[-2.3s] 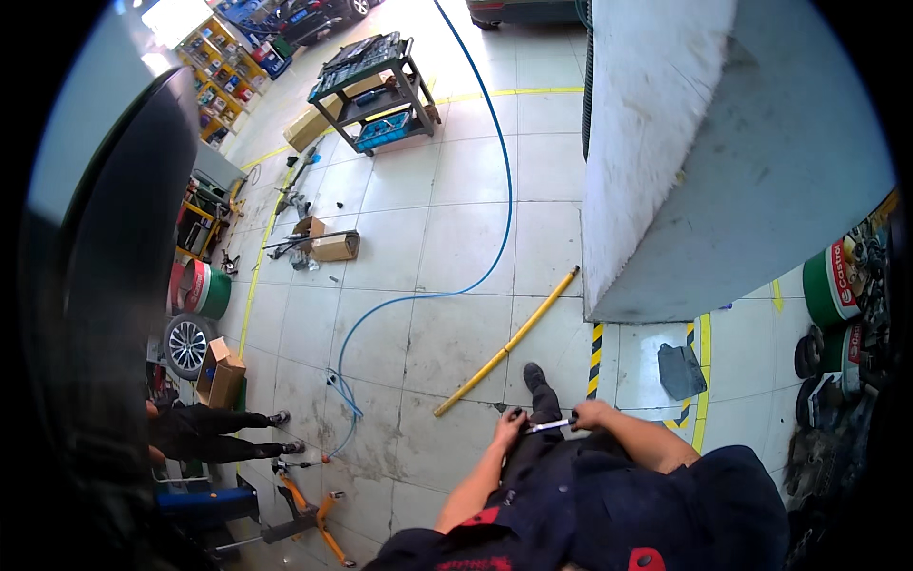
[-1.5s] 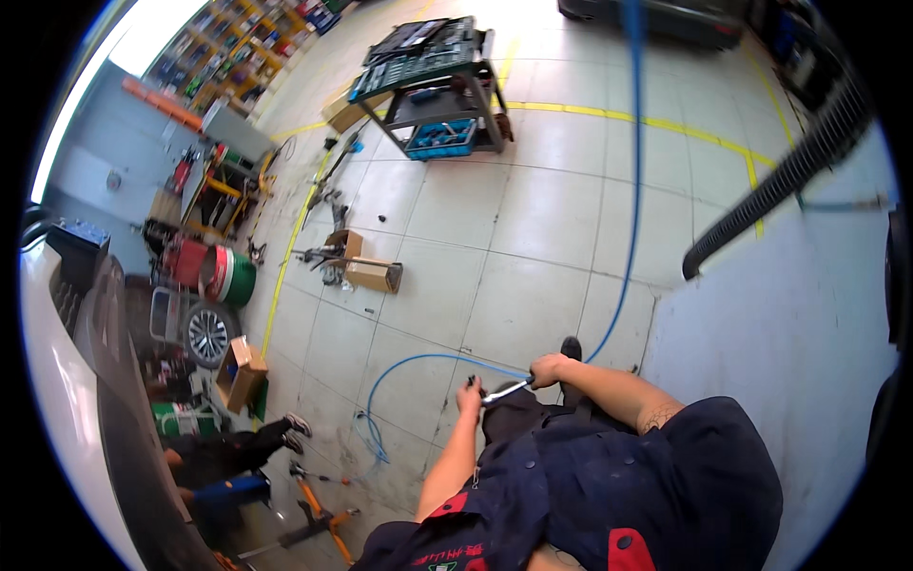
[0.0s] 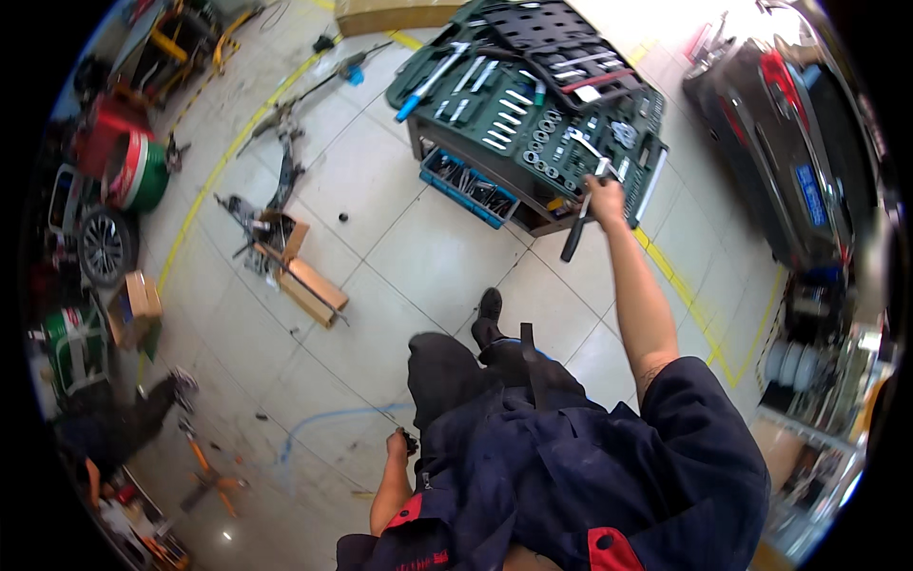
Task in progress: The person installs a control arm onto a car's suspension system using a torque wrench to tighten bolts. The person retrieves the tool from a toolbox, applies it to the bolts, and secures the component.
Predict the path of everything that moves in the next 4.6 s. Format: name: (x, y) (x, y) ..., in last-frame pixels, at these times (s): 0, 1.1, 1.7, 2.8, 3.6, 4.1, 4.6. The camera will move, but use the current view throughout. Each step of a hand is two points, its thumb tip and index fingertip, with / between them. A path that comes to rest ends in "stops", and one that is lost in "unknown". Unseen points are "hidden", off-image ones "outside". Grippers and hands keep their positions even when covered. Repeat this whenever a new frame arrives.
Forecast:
long torque wrench with red handle: hidden (488, 88) (537, 120) (453, 238) (474, 424) (485, 441) (496, 476)
black deep socket: (409, 443) (405, 301) (403, 295) (420, 323) (480, 441) (484, 430) (494, 473)
blue spray can: hidden (468, 115) (475, 149) (475, 149) (475, 149) (475, 149) hidden
left hand: (401, 423)/(407, 431) (407, 299)/(404, 304) (404, 291)/(403, 297) (423, 313)/(426, 321) (464, 447)/(473, 439) (464, 430)/(466, 424) (479, 477)/(483, 474)
right hand: (586, 176)/(585, 187) (499, 95)/(514, 96) (524, 117)/(535, 113) (463, 254)/(455, 247) (488, 437)/(479, 436) (491, 461)/(487, 445) (510, 553)/(506, 549)

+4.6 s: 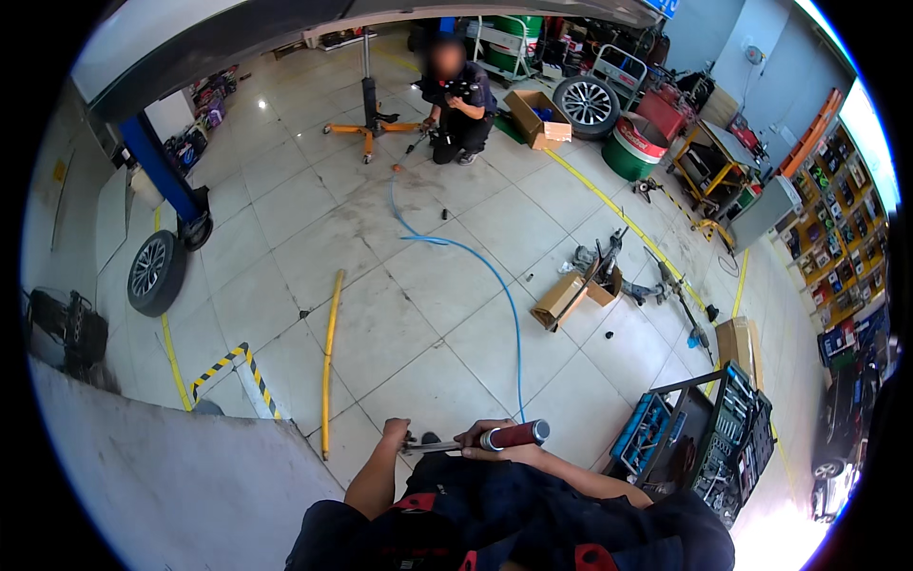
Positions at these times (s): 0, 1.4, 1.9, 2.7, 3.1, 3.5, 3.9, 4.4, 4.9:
long torque wrench with red handle: (474, 443) (477, 433) (472, 433) (481, 451) (487, 449) (476, 449) (469, 450) (410, 452) (354, 433)
left hand: (408, 422)/(407, 426) (412, 467)/(408, 463) (405, 468)/(397, 461) (411, 507)/(407, 511) (444, 525)/(448, 526) (463, 525)/(467, 526) (459, 528)/(464, 528) (424, 511)/(431, 511) (376, 497)/(380, 499)
right hand: (466, 451)/(470, 446) (482, 429)/(470, 415) (478, 430)/(468, 417) (494, 429)/(488, 426) (494, 425)/(492, 424) (480, 441)/(477, 438) (458, 436)/(457, 433) (365, 458)/(364, 454) (305, 421)/(302, 415)

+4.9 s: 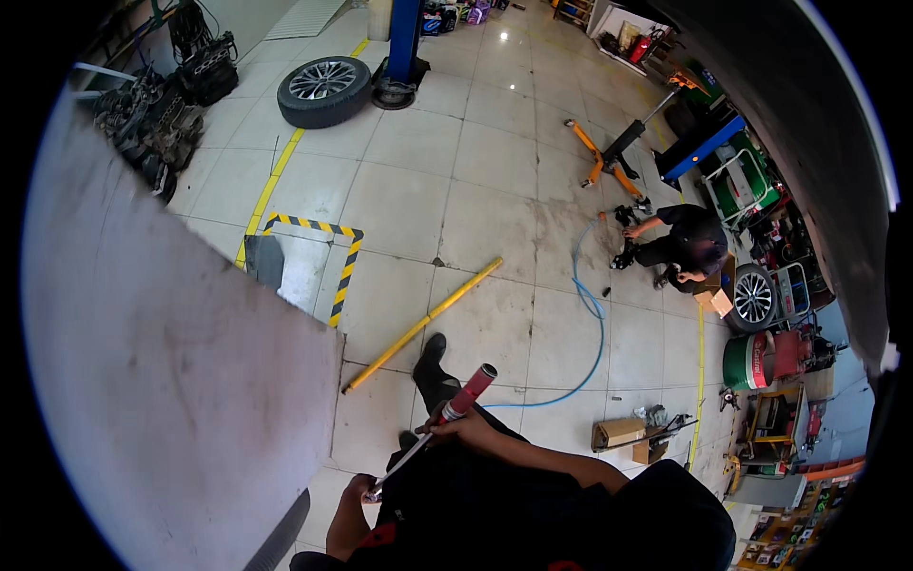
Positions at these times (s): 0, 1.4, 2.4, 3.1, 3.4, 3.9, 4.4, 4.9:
long torque wrench with red handle: (429, 434) (359, 161) (458, 89) (449, 99) (441, 93) (451, 74) (450, 47) (445, 29)
black deep socket: hidden hidden hidden hidden hidden hidden (447, 38) (451, 10)
left hand: (378, 478)/(380, 482) (327, 189)/(327, 192) (385, 93)/(387, 97) (406, 58)/(408, 66) (405, 58)/(406, 68) (422, 68)/(427, 75) (448, 34)/(447, 38) (458, 4)/(453, 11)
right hand: (434, 431)/(434, 421) (392, 104)/(382, 103) (506, 81)/(492, 76) (488, 136)/(482, 123) (476, 121)/(473, 110) (495, 63)/(488, 64) (450, 32)/(456, 43) (433, 35)/(446, 43)

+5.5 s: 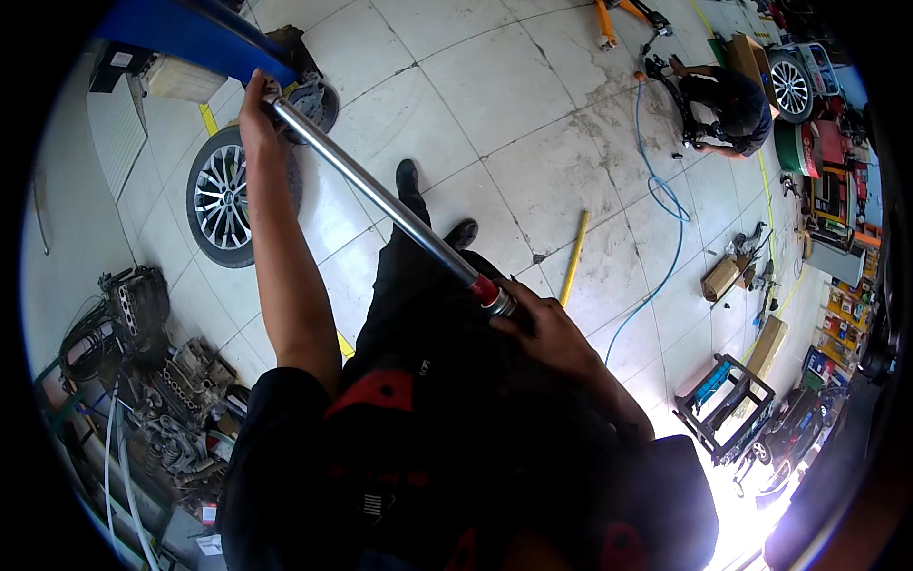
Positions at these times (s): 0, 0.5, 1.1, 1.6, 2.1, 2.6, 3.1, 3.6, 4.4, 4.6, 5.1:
long torque wrench with red handle: (421, 233) (456, 242) (534, 210) (730, 141) (821, 165) (843, 157) (849, 146) (848, 149) (837, 145) (838, 143) (845, 158)
left hand: (259, 70)/(273, 79) (274, 116)/(280, 112) outside outside unknown
right hand: (493, 325)/(497, 285) (538, 315)/(541, 294) (585, 281)/(591, 274) (713, 290)/(718, 294) (817, 276)/(832, 283) (851, 250)/(848, 256) (863, 236)/(865, 247) (860, 240)/(855, 241) (843, 237)/(850, 244) (846, 228)/(843, 223) (839, 248)/(843, 254)

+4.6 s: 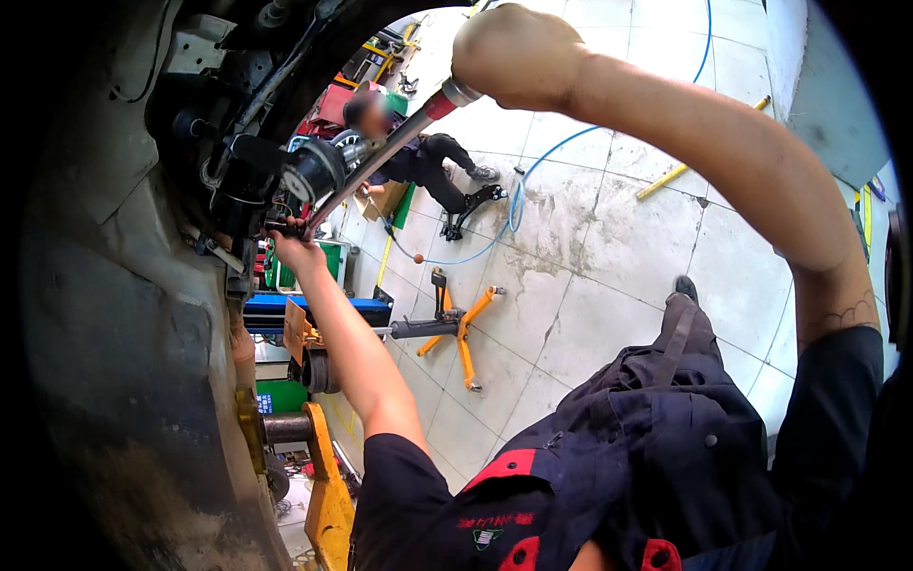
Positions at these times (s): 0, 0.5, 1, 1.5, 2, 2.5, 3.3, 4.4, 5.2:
long torque wrench with red handle: (395, 143) (393, 126) (392, 118) (386, 107) (381, 108) (375, 104) (389, 103) (412, 116) (401, 111)
right hand: (475, 82)/(472, 87) (487, 62)/(477, 51) (460, 47)/(434, 40) (428, 25)/(408, 10) (421, 23)/(405, 11) (423, 20)/(409, 11) (446, 22)/(434, 16) (473, 29)/(453, 20) (476, 35)/(459, 22)

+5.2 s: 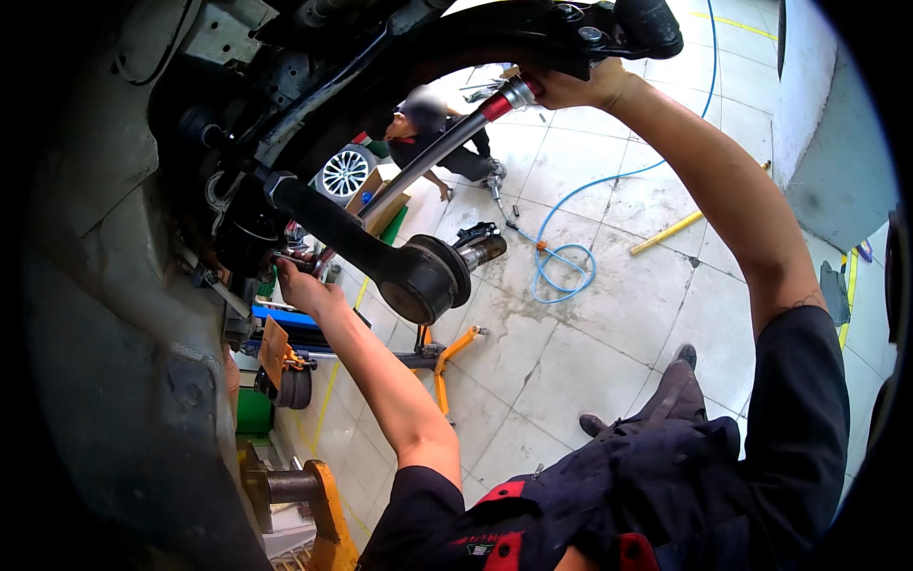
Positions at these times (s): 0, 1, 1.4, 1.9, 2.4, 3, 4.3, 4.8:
long torque wrench with red handle: (434, 154) (425, 142) (485, 195) (653, 384) (683, 353) (465, 187) (428, 172) (426, 164)
black deep socket: (291, 263) (291, 264) (424, 297) (557, 324) (572, 335) (310, 279) hidden hidden
left hand: (287, 256)/(287, 252) (285, 260)/(287, 253) (350, 263)/(354, 260) (544, 323)/(553, 325) (560, 333)/(581, 337) (314, 284)/(325, 278) (293, 262)/(293, 253) (272, 250)/(280, 251)
right hand: (527, 87)/(511, 69) (496, 59)/(496, 49) (581, 135)/(581, 121) (726, 418)/(728, 412) (758, 348)/(762, 344) (564, 119)/(560, 116) (517, 106)/(502, 81) (511, 95)/(486, 83)

